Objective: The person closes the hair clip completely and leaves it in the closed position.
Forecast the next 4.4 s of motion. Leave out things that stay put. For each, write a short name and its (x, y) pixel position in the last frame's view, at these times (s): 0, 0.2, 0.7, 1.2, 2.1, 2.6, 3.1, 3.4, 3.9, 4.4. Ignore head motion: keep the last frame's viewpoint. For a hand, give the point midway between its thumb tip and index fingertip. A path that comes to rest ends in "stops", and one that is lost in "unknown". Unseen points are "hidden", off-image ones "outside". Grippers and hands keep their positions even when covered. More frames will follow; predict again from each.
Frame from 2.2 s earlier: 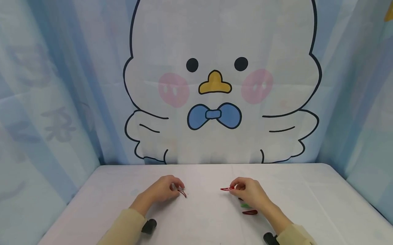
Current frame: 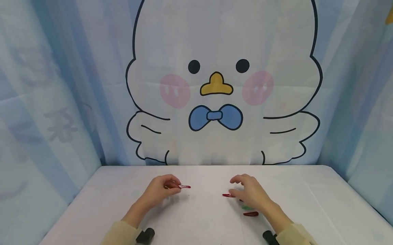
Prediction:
dark red snap hair clip: (184, 186) (185, 184) (190, 186) (197, 187) (204, 193) (205, 196) stops
left hand: (182, 186) (183, 185) (188, 186) (194, 187) (201, 192) (203, 196) stops
right hand: (230, 186) (230, 184) (227, 184) (217, 187) (213, 190) (210, 195) stops

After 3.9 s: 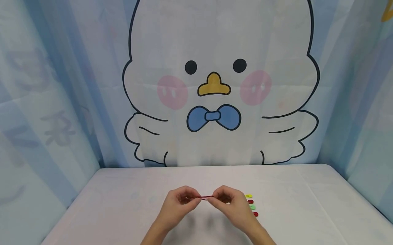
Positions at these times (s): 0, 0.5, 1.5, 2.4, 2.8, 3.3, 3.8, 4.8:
dark red snap hair clip: (206, 197) (206, 198) (206, 198) (208, 197) (208, 198) (208, 199) (208, 199) (225, 196)
left hand: (201, 196) (202, 196) (201, 198) (203, 195) (204, 196) (204, 197) (204, 197) (183, 195)
right hand: (211, 198) (211, 198) (210, 199) (210, 197) (210, 198) (210, 199) (210, 199) (227, 197)

